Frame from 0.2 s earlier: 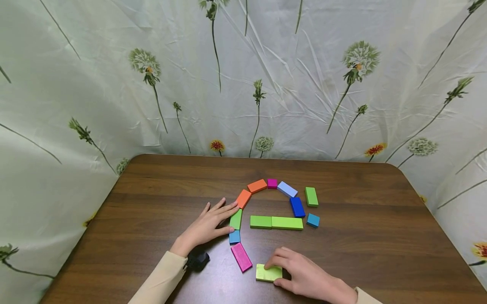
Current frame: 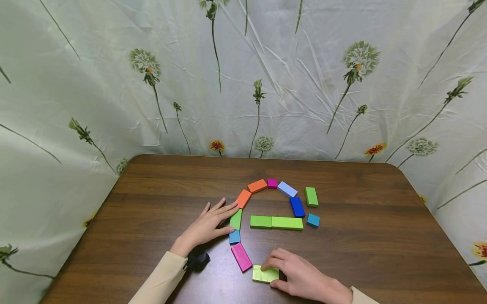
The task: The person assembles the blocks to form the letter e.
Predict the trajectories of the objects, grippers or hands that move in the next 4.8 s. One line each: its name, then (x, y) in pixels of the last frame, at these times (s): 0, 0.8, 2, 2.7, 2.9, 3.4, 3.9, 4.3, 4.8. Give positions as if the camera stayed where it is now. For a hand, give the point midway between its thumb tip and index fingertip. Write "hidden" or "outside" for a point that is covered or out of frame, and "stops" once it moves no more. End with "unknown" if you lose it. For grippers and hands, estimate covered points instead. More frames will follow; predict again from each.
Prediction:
right hand: (264, 281) (260, 278) (305, 232) (314, 223) (314, 222) (314, 215) (313, 201) stops

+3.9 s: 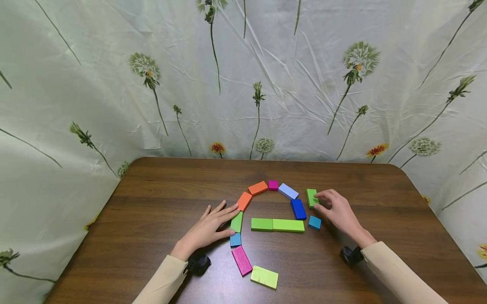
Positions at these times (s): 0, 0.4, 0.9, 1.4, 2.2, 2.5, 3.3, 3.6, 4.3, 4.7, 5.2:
green rectangular block: (313, 198) (313, 198) (314, 198) (316, 199) (317, 204) (316, 206) (312, 219) (308, 227) (301, 255) (297, 275) (294, 282)
right hand: (314, 203) (310, 202) (312, 202) (315, 202) (317, 207) (316, 210) (311, 223) (308, 232) (300, 263) (296, 283) (292, 291)

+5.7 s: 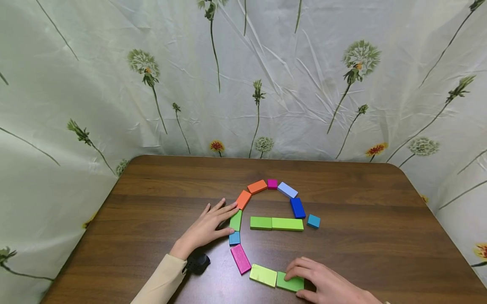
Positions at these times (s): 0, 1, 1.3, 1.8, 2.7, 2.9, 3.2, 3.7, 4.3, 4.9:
right hand: (288, 292) (310, 243) (313, 234) (317, 224) (314, 224) (314, 224) (314, 224) (315, 225) (316, 224) (308, 220)

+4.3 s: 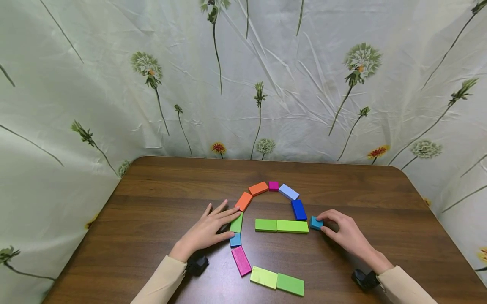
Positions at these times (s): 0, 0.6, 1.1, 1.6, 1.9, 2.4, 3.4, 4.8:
small teal square block: (317, 223) (308, 219) (286, 219) (268, 219) (260, 223) (251, 223) stops
right hand: (318, 227) (309, 222) (287, 222) (267, 223) (259, 225) (250, 224) (248, 226) (286, 213)

